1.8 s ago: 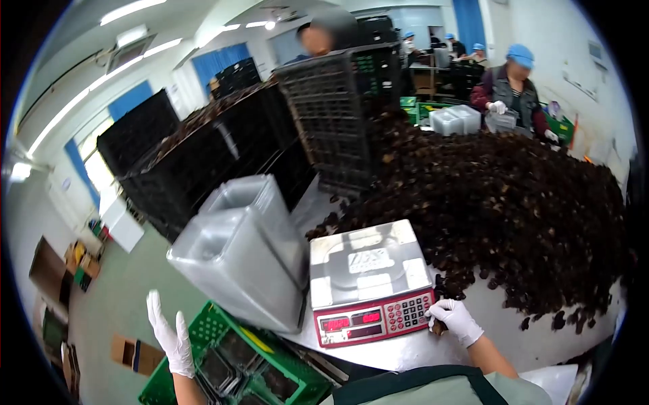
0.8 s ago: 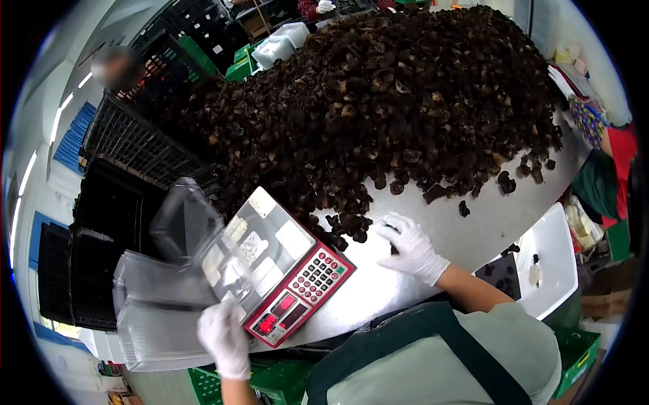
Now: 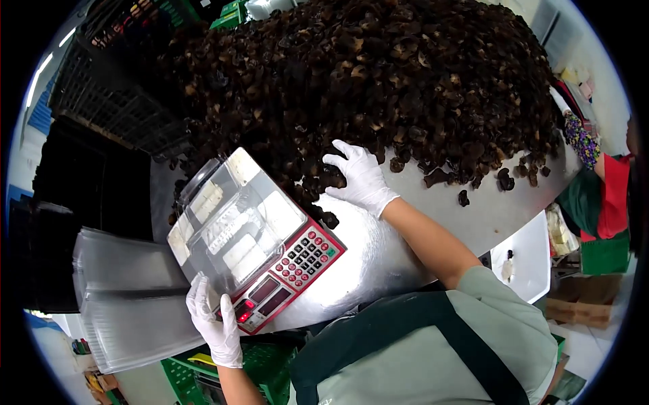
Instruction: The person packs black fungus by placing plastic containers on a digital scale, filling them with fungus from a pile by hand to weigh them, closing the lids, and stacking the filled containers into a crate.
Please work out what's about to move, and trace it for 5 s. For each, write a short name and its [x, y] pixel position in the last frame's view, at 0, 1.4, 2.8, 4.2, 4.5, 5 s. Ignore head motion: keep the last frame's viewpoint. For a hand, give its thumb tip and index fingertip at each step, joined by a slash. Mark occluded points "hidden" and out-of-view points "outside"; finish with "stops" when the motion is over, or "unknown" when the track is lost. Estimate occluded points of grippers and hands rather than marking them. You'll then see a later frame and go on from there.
handful of black fungus: hidden hidden [325, 156] [244, 244] stops
piece of black fungus: hidden hidden hidden [300, 163] [288, 240] [306, 285]
left hand: [224, 298]/[203, 277] [221, 300]/[206, 281] [235, 299]/[221, 279] [239, 299]/[228, 280] [260, 298]/[247, 274] [314, 292]/[306, 272]
right hand: [331, 190]/[327, 160] [491, 211]/[494, 198] [314, 143]/[298, 140] [302, 169]/[300, 171] [303, 249]/[299, 235] [323, 284]/[320, 278]

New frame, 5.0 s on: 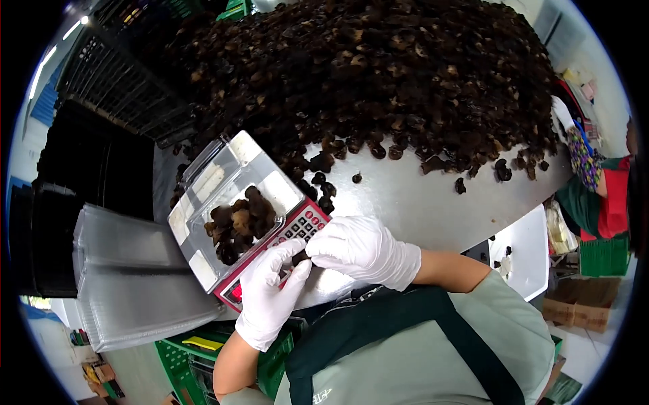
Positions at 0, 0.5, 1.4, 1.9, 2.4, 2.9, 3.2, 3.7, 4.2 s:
left hand: [308, 266]/[301, 246] [241, 244]/[230, 215] [219, 272]/[201, 249] [246, 297]/[230, 280] [252, 307]/[240, 289] [255, 305]/[252, 280] [256, 305]/[251, 282] [257, 310]/[243, 294] [255, 315]/[244, 298]
right hand: [317, 257]/[314, 250] [333, 195]/[319, 164] [315, 165]/[303, 151] [314, 159]/[302, 149] [315, 150]/[306, 147] [308, 144]/[305, 141] [308, 146]/[306, 142] [316, 127]/[316, 133] [352, 100]/[341, 112]

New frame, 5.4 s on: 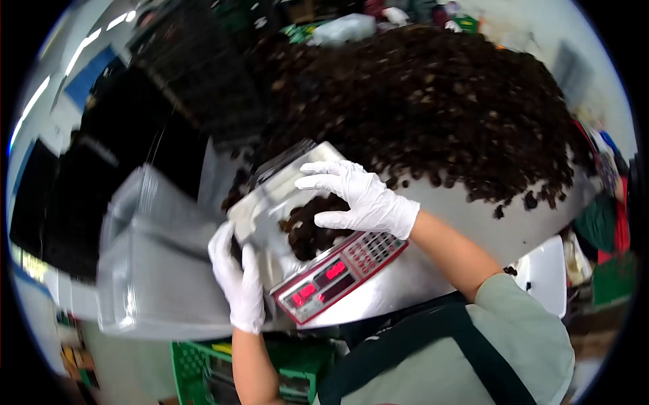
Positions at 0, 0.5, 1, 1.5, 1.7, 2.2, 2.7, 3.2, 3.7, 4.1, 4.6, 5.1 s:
clear plastic clamshell container: [299, 208] [299, 208] [299, 208] [299, 208] [299, 208] [299, 208] [299, 208] [299, 208] [299, 208] [299, 208] [298, 203] [300, 192]
handful of black fungus: hidden hidden [381, 179] [347, 166] [304, 218] [319, 199] hidden hidden hidden hidden hidden hidden
left hand: [247, 249]/[234, 225] [263, 248]/[250, 224] [256, 247]/[244, 225] [259, 248]/[248, 226] [269, 250]/[258, 225] [289, 255]/[273, 221] [259, 250]/[242, 226] [250, 250]/[231, 230] [245, 247]/[228, 225] [254, 226]/[234, 204] [256, 197]/[228, 182] [251, 196]/[225, 172]
right hand: [322, 221]/[304, 185] [401, 203]/[402, 163] [383, 180]/[383, 172] [349, 171]/[332, 155] [308, 225]/[291, 206] [320, 165]/[305, 161] [407, 202]/[401, 196] [404, 208]/[400, 207] [405, 205]/[401, 205] [405, 206]/[400, 205] [390, 204]/[385, 195] [356, 204]/[350, 190]

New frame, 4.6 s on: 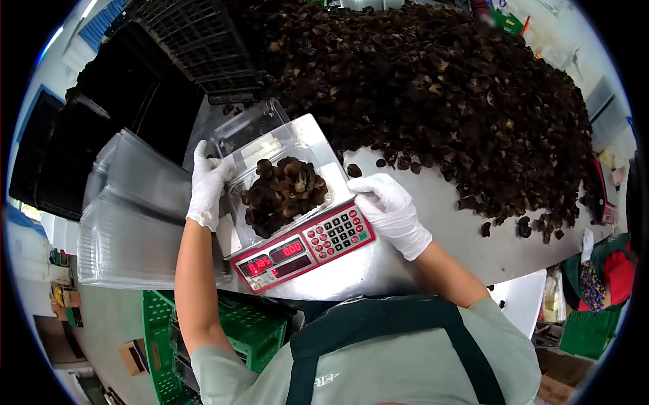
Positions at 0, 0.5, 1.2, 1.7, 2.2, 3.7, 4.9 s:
clear plastic clamshell container: [272, 172] [266, 166] [277, 175] [275, 178] [280, 191] [182, 398] hidden
clear plastic clamshell container: hidden hidden hidden hidden hidden [105, 192] [99, 209]
left hand: [228, 163]/[206, 143] [215, 166]/[195, 138] [266, 195]/[272, 164] [230, 158]/[206, 146] [246, 242]/[249, 214] outside [116, 273]/[101, 278]
right hand: [358, 198]/[354, 187] [321, 190]/[318, 173] [419, 196]/[413, 193] [440, 216]/[436, 195] [332, 183]/[324, 169] [336, 223]/[326, 212] [392, 244]/[387, 239]

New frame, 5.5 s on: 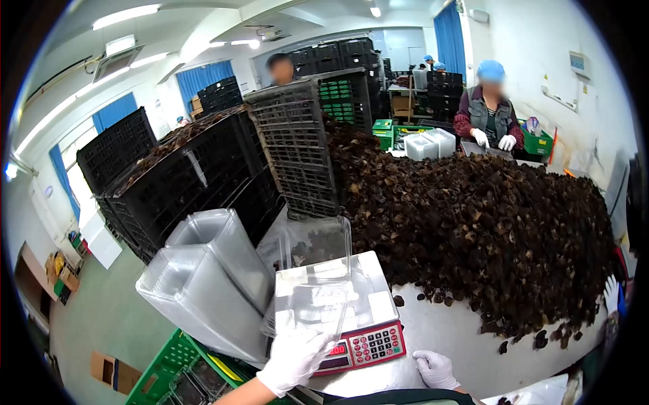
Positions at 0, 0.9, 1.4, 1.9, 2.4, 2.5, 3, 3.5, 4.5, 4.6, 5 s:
clear plastic clamshell container: [312, 283] [341, 291] stops
handful of black fungus: hidden hidden [462, 243] [443, 304] [398, 282] [348, 289] [337, 308] [337, 308] hidden hidden hidden
handful of black fungus: hidden hidden hidden hidden hidden hidden hidden [432, 285] [334, 290] [329, 293] [341, 299]
left hand: [327, 352]/[329, 335] [322, 345]/[327, 326] [320, 341]/[323, 326] [318, 337]/[319, 322] [311, 337]/[304, 303] [315, 337]/[306, 302] [317, 339]/[306, 302] [321, 339]/[314, 305] [319, 337]/[306, 299] [317, 336]/[307, 299] [305, 329]/[290, 291]
right hand: [418, 360]/[416, 356] [477, 265]/[488, 230] [466, 253]/[470, 234] [449, 311]/[453, 297] [394, 294]/[392, 281] [354, 305]/[350, 284] [402, 305]/[414, 271] [429, 296]/[433, 281] [321, 310]/[327, 294] [328, 301]/[330, 288] [376, 266]/[371, 261]

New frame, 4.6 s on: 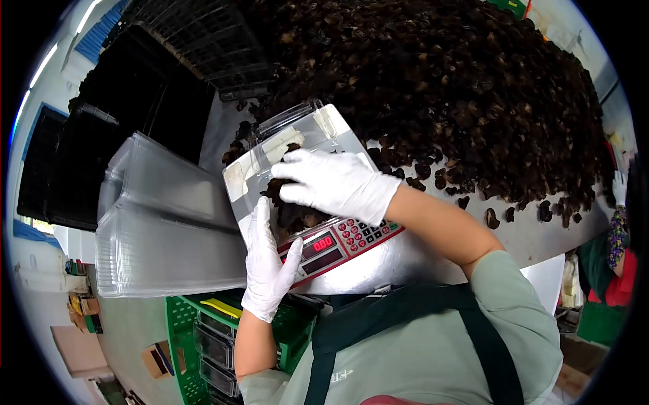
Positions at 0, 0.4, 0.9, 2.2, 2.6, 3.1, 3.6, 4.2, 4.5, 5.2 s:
clear plastic clamshell container: [299, 170] [299, 170] [299, 170] [299, 170] [303, 171] [307, 188] [306, 186] [294, 177] [299, 178] [306, 188]
handful of black fungus: [286, 180] [305, 184] [305, 184] hidden hidden hidden hidden hidden hidden hidden
small clump of black fungus: hidden [307, 119] [307, 118] [408, 161] hidden hidden hidden hidden hidden hidden
left hand: [293, 241]/[262, 198] [273, 241]/[235, 198] [280, 208]/[247, 158] [342, 142]/[340, 82] [253, 139]/[230, 124] [249, 220]/[263, 192] [260, 223]/[251, 187] [225, 170]/[232, 146] [233, 174]/[237, 150] [245, 214]/[257, 188]
right hand: [288, 192]/[286, 172] [339, 125]/[330, 120] [324, 116]/[319, 106] [407, 142]/[388, 141] [422, 186]/[423, 166] [377, 188]/[374, 155] [362, 180]/[358, 158] [307, 162]/[325, 159] [306, 159]/[320, 154] [498, 209]/[497, 214]

